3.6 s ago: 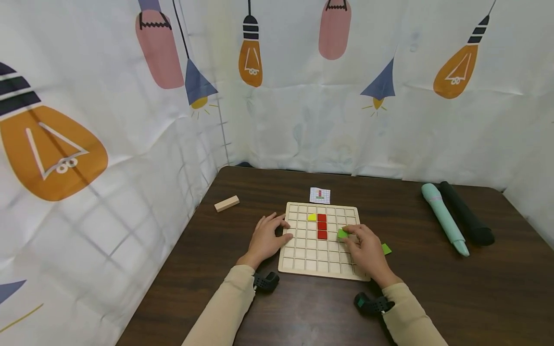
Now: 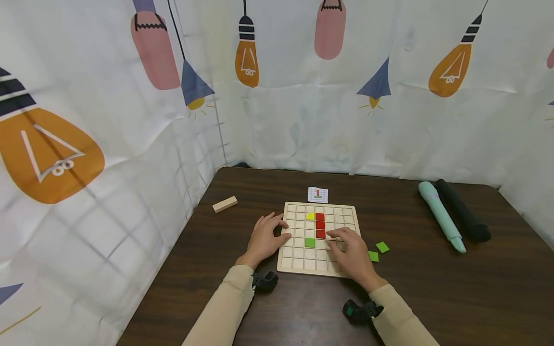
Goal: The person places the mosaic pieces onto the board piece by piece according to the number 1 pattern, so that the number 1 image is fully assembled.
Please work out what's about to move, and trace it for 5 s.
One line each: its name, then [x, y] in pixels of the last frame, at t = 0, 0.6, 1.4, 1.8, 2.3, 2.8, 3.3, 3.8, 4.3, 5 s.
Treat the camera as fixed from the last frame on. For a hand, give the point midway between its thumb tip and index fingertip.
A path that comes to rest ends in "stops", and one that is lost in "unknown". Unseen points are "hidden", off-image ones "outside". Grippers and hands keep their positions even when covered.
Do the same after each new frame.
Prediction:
green square mosaic tile: [383, 247] [382, 247] [381, 246] [382, 245] [382, 243] [379, 239] [369, 238] [359, 238] [346, 241] [333, 244]
right hand: [319, 241] [366, 234] [378, 248] [377, 248] [378, 247] [374, 242] [365, 241] [352, 241] [339, 244] [326, 245]

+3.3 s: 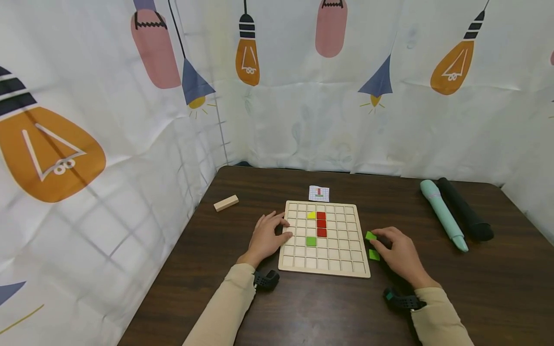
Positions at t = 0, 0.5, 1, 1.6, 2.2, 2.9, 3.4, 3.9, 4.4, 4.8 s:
green square mosaic tile: [370, 236] [360, 237] [347, 239] [334, 242] [327, 241] stops
right hand: [366, 239] [353, 240] [340, 243] [327, 244] [319, 243] [315, 243] [314, 243] [314, 243] [325, 239] [337, 238]

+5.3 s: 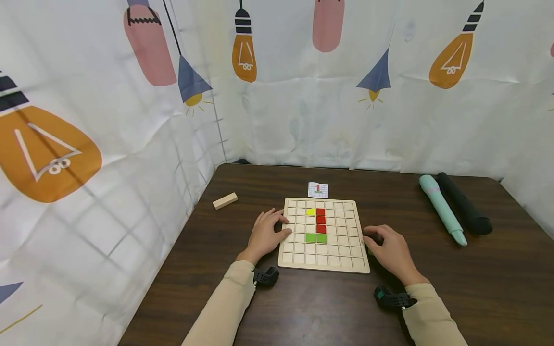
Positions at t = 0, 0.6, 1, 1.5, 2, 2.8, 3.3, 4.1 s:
green square mosaic tile: [375, 250] [375, 250] [374, 250] [374, 246] [374, 242] [364, 237] [353, 235] [338, 238]
right hand: [358, 236] [371, 241] [367, 250] [368, 250] [370, 246] [358, 241] [346, 240] [330, 241]

